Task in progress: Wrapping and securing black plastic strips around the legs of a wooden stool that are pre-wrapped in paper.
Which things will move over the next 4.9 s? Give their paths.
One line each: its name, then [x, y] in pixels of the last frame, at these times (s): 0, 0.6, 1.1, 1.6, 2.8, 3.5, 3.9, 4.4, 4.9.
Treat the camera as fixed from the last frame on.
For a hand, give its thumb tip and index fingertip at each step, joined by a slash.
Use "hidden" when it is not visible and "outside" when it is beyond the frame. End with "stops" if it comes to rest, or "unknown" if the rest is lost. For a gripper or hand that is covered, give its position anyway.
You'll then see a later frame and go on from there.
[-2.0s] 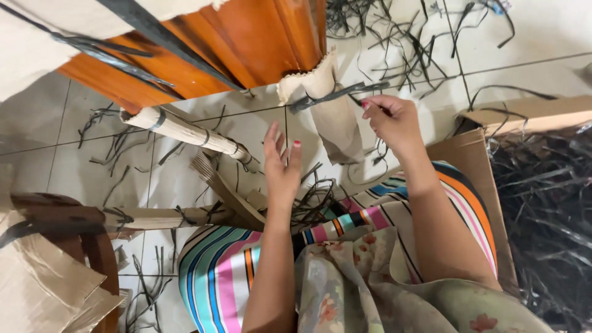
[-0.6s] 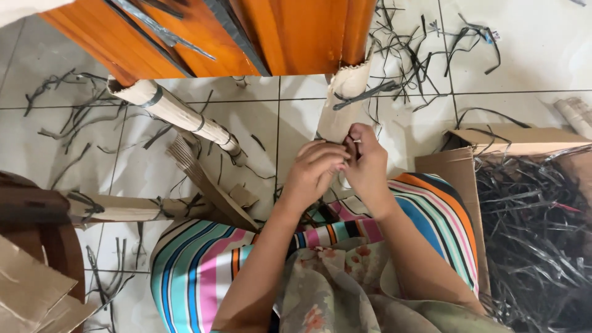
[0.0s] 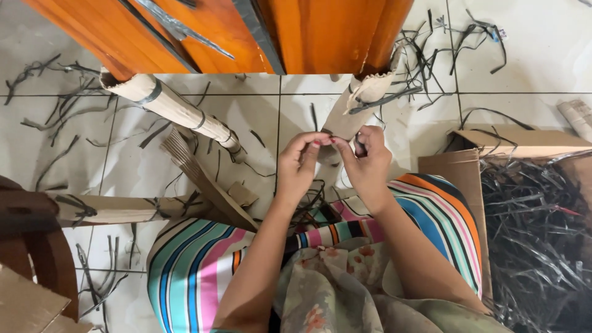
black plastic strip: [331, 136] [343, 138] [346, 139] [354, 142] [361, 146] [345, 150] [340, 155] [345, 154] [342, 146]
left hand: [316, 141]/[328, 136] [321, 155]/[336, 154] [375, 176]/[408, 172] [341, 152]/[354, 133] [349, 141]/[358, 141] [341, 156]/[347, 159] [333, 157]/[339, 162] [343, 158]/[340, 159] [323, 135]/[321, 138]
right hand: [336, 138]/[357, 135] [329, 115]/[360, 116] [330, 115]/[365, 117] [366, 141]/[371, 124] [375, 145]/[370, 136] [349, 150]/[347, 142] [351, 154]/[358, 144] [358, 150]/[358, 152] [363, 162]/[360, 165]

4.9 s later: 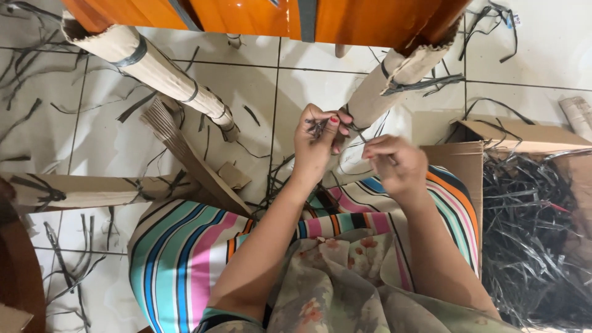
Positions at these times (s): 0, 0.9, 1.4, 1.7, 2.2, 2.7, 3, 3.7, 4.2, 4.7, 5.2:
black plastic strip: [354, 129] [355, 122] [366, 122] [367, 131] [355, 123] [359, 121] [359, 121] [357, 121] [356, 124] [355, 122] [357, 118]
left hand: [333, 115]/[331, 119] [350, 127]/[340, 118] [355, 127]/[364, 132] [358, 119]/[364, 120] [356, 141]/[356, 136] [359, 128]/[357, 124] [357, 128]/[346, 112] [350, 130]/[336, 109] [356, 137]/[336, 111] [351, 139]/[325, 126] [341, 117]/[314, 117]
right hand: [376, 147]/[373, 150] [377, 107]/[374, 119] [382, 112]/[378, 116] [384, 142]/[379, 145] [359, 135]/[355, 130] [372, 129]/[366, 130] [372, 127]/[363, 127] [360, 127]/[359, 125] [360, 131]/[360, 130] [359, 134]/[360, 134] [376, 128]/[380, 134]

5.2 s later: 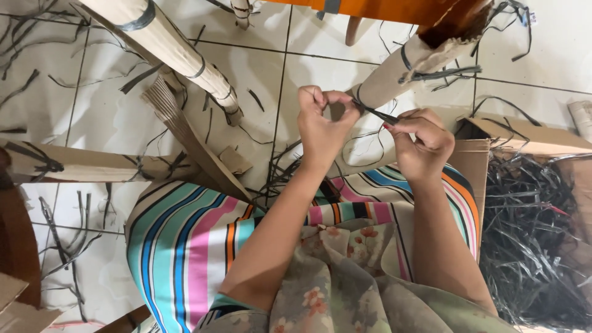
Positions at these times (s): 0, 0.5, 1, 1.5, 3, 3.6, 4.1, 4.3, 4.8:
black plastic strip: [366, 108] [377, 99] stops
thin black plastic strip: hidden [339, 166] [313, 165] [312, 168] [330, 173] [345, 177] [399, 136] [403, 127] [392, 125]
left hand: [350, 106]/[322, 104] [299, 198]/[294, 182] [314, 225]/[311, 211] [304, 208]/[314, 203] [315, 184]/[318, 165] [310, 162]/[306, 151] [357, 126]/[332, 80] [362, 110]/[347, 80] [370, 97]/[356, 76]
right hand: [385, 119]/[390, 126] [345, 176]/[341, 163] [316, 162]/[316, 158] [312, 160]/[311, 162] [363, 211]/[386, 201] [381, 198]/[381, 198] [403, 149]/[403, 150] [408, 139]/[408, 138] [402, 118]/[396, 105]

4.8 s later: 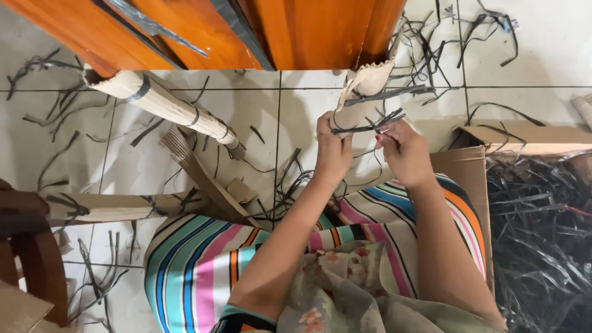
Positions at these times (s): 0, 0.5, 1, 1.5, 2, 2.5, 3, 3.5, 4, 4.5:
thin black plastic strip: [377, 148] [377, 145] [367, 155] [323, 134] [327, 145] [327, 146] [324, 152] [331, 155] [337, 160] [332, 172]
left hand: [349, 126]/[335, 109] [333, 148]/[308, 108] [300, 120]/[301, 97] [318, 130]/[321, 126] [316, 146]/[317, 146] [315, 136]/[317, 137] [312, 147]/[314, 150] [333, 167]/[332, 166] [338, 170]/[337, 165] [336, 161]/[334, 156]
right hand: [386, 140]/[378, 130] [381, 132]/[379, 127] [362, 123]/[364, 120] [356, 130]/[369, 131] [348, 148]/[345, 140] [336, 163]/[336, 153] [333, 151]/[330, 151] [339, 158]/[338, 159] [341, 151]/[344, 149] [326, 202]/[323, 197]

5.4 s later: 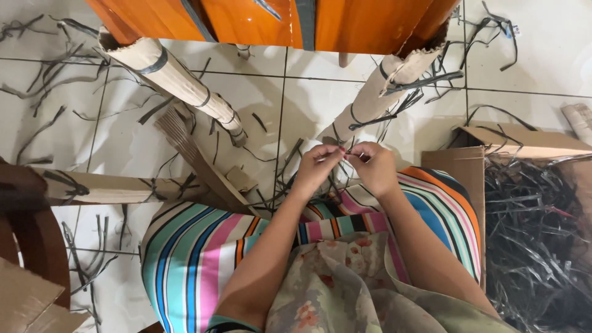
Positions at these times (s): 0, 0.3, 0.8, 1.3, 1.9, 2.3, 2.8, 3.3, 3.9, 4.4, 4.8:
thin black plastic strip: [340, 148] [338, 150] [342, 147] [336, 150] [335, 141] [338, 136] [346, 136] [338, 149] [342, 146] stops
left hand: [344, 153]/[341, 149] [335, 151]/[334, 155] [338, 154]/[343, 150] [328, 154]/[322, 157] [288, 122]/[295, 130] [311, 123]/[313, 128] [338, 142]/[337, 140] [347, 145]/[344, 140] [340, 143]/[341, 142] [343, 148]/[344, 142] [339, 145]/[341, 141]
right hand: [349, 159]/[350, 153] [345, 155]/[346, 151] [348, 156]/[348, 149] [345, 159]/[347, 151] [373, 147]/[363, 145] [378, 128]/[374, 129] [374, 153]/[368, 150] [340, 172]/[338, 168] [353, 157]/[351, 153] [346, 145]/[346, 138] [347, 147]/[346, 142]

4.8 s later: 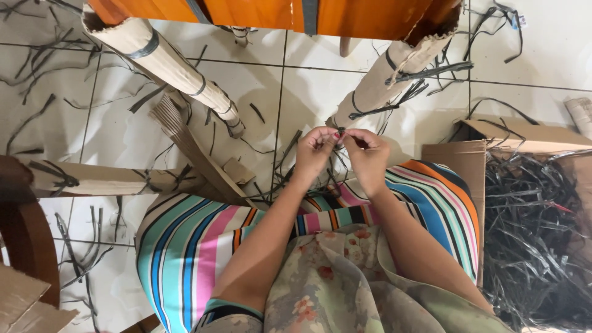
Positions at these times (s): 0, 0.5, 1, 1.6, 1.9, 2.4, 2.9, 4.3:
left hand: [336, 135]/[338, 131] [333, 140]/[335, 130] [337, 137]/[335, 130] [328, 131]/[328, 133] [325, 132]/[324, 128] [328, 143]/[329, 133] [324, 134]/[326, 137] [328, 137]/[331, 133]

